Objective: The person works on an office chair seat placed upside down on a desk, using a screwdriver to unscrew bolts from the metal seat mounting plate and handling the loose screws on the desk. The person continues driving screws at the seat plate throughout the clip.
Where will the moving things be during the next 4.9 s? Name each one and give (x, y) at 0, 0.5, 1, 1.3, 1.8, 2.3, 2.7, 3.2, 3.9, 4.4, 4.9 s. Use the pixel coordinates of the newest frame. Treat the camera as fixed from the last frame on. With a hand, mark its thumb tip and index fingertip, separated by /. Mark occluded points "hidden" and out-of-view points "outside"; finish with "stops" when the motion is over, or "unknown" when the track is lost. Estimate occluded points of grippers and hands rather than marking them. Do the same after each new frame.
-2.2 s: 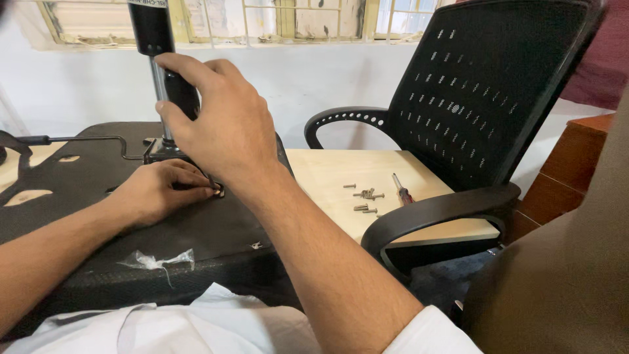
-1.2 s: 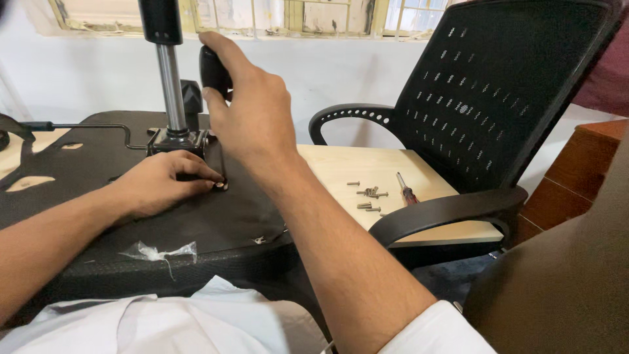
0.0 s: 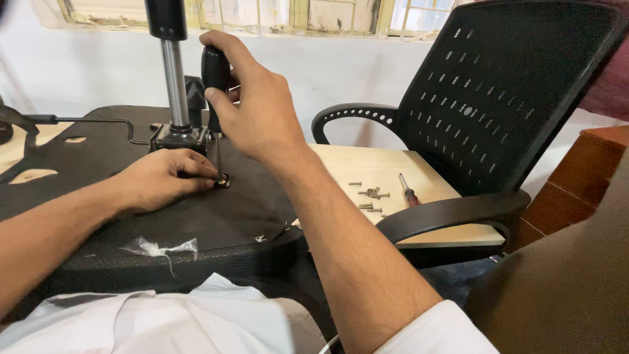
black-handled screwdriver: (216, 85) (221, 89) (190, 88) (192, 95) (197, 92) (198, 83) (210, 83) (222, 89) (222, 84) (190, 89) (191, 89)
right hand: (210, 92)/(208, 36) (195, 86)/(216, 46) (183, 93)/(174, 33) (172, 93)/(170, 40) (178, 93)/(176, 35) (193, 92)/(187, 27) (198, 87)/(199, 21) (205, 86)/(215, 26) (199, 75)/(208, 39) (173, 96)/(167, 26) (188, 100)/(173, 22)

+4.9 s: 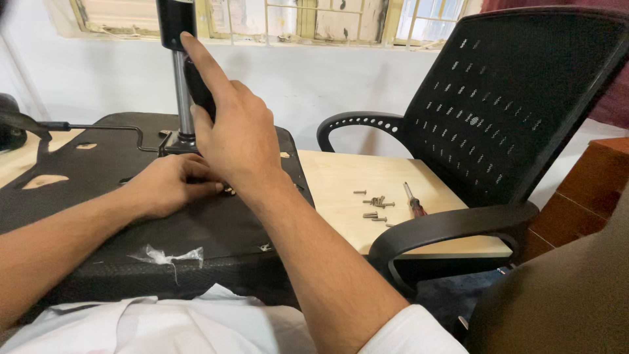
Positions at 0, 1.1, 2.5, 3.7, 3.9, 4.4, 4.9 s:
black-handled screwdriver: (202, 98) (217, 96) stops
right hand: (200, 109)/(187, 34) (202, 96)/(207, 42) (198, 90)/(216, 57) (190, 88)/(205, 52) (196, 89)/(209, 52) (203, 92)/(212, 57) (205, 87)/(211, 55)

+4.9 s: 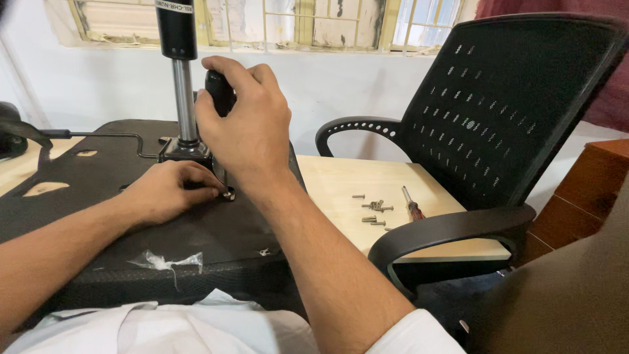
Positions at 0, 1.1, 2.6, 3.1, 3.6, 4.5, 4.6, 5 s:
right hand: (203, 94)/(209, 62) (187, 95)/(195, 58) (200, 93)/(206, 60) (198, 91)/(204, 63) (189, 93)/(196, 64) (208, 102)/(217, 45) (212, 100)/(221, 43) (211, 102)/(222, 50)

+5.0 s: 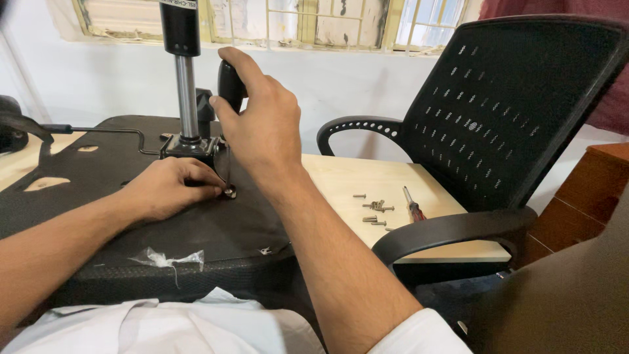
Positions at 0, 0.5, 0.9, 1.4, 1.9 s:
right hand: (214, 100)/(226, 47) (220, 97)/(241, 53) (221, 101)/(241, 52) (216, 101)/(235, 52) (209, 100)/(217, 55)

